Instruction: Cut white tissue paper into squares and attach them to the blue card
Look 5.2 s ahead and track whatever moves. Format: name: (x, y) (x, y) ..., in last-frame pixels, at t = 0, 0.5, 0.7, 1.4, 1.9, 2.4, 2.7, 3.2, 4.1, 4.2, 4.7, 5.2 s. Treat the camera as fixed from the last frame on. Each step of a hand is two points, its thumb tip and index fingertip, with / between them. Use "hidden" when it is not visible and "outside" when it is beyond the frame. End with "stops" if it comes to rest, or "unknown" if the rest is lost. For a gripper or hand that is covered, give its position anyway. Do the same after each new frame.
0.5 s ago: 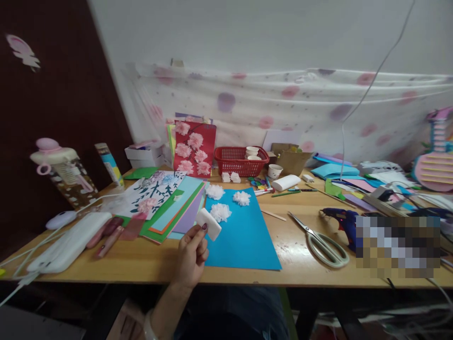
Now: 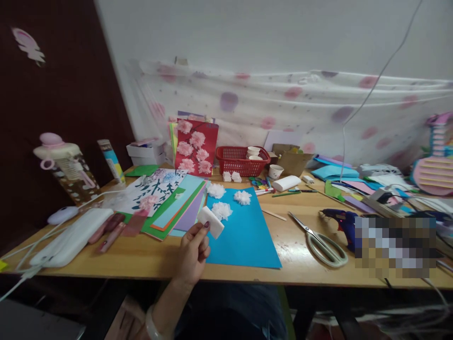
folded white tissue paper: (211, 222) (211, 222) (211, 221) (207, 220) (207, 220) (211, 222) (211, 222) (222, 233) (222, 232) (222, 231) (222, 232) (227, 239)
scissors with pale green handles: (319, 242) (319, 242) (316, 239) (306, 253) (245, 269) (245, 268) (246, 267) (249, 268) (248, 268) (246, 268) (248, 270) (250, 269)
left hand: (212, 225)/(204, 231) (210, 224)/(203, 231) (209, 225)/(203, 232) (208, 221)/(198, 232) (205, 223)/(197, 234) (209, 224)/(198, 235) (210, 223)/(198, 235) (221, 234)/(213, 242) (222, 231)/(211, 240) (222, 231)/(210, 240) (222, 232)/(210, 242) (226, 237)/(217, 246)

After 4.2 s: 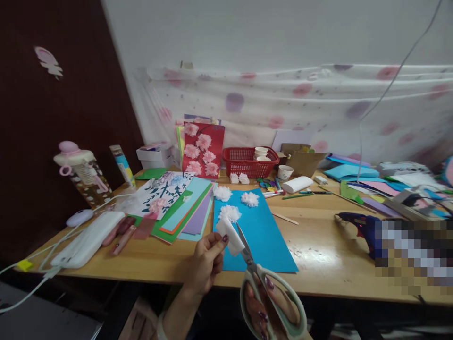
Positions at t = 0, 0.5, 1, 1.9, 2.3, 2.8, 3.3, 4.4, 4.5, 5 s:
folded white tissue paper: (231, 236) (230, 237) (236, 244) (238, 246) (240, 247) (245, 249) (251, 244) stops
scissors with pale green handles: (258, 277) (259, 280) (262, 280) (261, 281) (323, 249) (326, 254) stops
left hand: (231, 236)/(219, 244) (230, 238)/(219, 247) (235, 243)/(226, 252) (237, 246)/(225, 254) (240, 246)/(236, 253) (242, 249)/(241, 259) (243, 251)/(239, 226) (256, 251)/(242, 222) (254, 247)/(243, 222) (258, 255)/(241, 222)
right hand: (261, 277)/(246, 298) (263, 275)/(247, 301) (269, 272)/(248, 299) (258, 272)/(248, 297) (316, 255)/(320, 262) (303, 248)/(302, 246) (257, 251)/(252, 252) (251, 248)/(244, 252) (253, 250)/(245, 254) (253, 250)/(247, 258)

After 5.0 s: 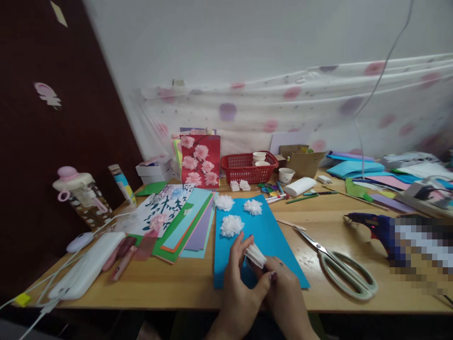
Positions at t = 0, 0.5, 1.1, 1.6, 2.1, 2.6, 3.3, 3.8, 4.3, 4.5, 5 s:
folded white tissue paper: (256, 256) (252, 261) (238, 253) (235, 255) (245, 257) (250, 262) (253, 263) (255, 262) (253, 274) (256, 289) (253, 278)
left hand: (264, 270)/(243, 234) (248, 249)/(241, 236) (254, 254)/(235, 232) (251, 252)/(230, 228) (245, 255)/(242, 241) (237, 260)/(247, 245) (240, 261)/(251, 246) (250, 272)/(255, 246) (240, 261)/(240, 264) (244, 266)/(246, 270) (252, 271)/(250, 266)
right hand: (259, 263)/(254, 272) (252, 268)/(257, 285) (257, 268)/(255, 277) (255, 273)/(248, 270) (260, 268)/(254, 269) (259, 263)/(255, 262) (261, 265)/(254, 263) (259, 264)/(253, 264) (259, 278)/(251, 275) (259, 281)/(251, 279) (258, 275)/(256, 279)

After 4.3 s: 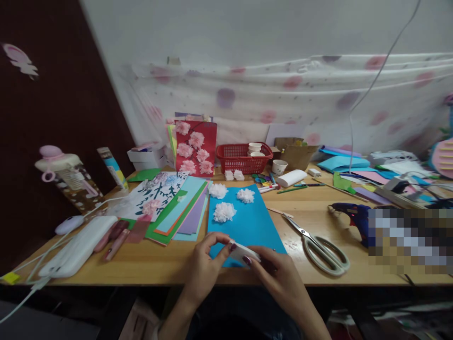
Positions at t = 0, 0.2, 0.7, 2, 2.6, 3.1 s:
folded white tissue paper: (242, 254) (244, 267) (242, 257) (244, 246) (244, 243) (244, 254)
left hand: (231, 243)/(231, 245) (235, 247)/(236, 251) (242, 251)/(240, 248) (240, 248)/(241, 243) (241, 248)/(239, 244) (239, 254)/(242, 256)
right hand: (248, 257)/(241, 256) (248, 260)/(240, 258) (247, 255)/(245, 259) (254, 255)/(246, 250) (255, 259)/(244, 251) (255, 258)/(249, 249)

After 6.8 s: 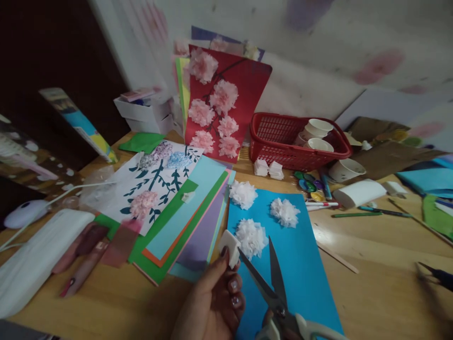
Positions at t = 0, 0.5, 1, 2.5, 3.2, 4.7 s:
folded white tissue paper: (229, 247) (244, 263) (273, 291) outside hidden (263, 164)
scissors with pale green handles: hidden hidden hidden outside hidden (426, 332)
left hand: (230, 248)/(228, 261) (248, 267)/(240, 270) (285, 300)/(262, 295) unknown

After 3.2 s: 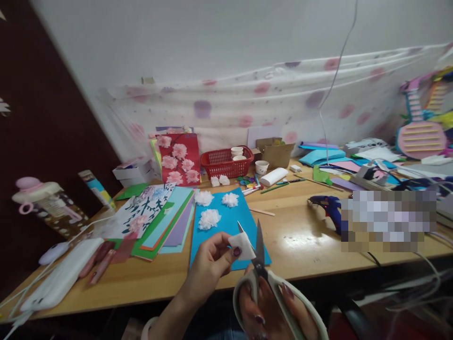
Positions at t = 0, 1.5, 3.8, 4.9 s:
folded white tissue paper: (242, 247) (212, 178) (228, 172) (237, 201)
scissors with pale green handles: (263, 278) (299, 225) stops
left hand: (245, 246)/(235, 252) (210, 175)/(211, 178) (227, 176)/(228, 173) (235, 203)/(236, 205)
right hand: (278, 281)/(257, 310) (274, 192)/(264, 194) (248, 206)/(247, 215) (236, 194)/(231, 194)

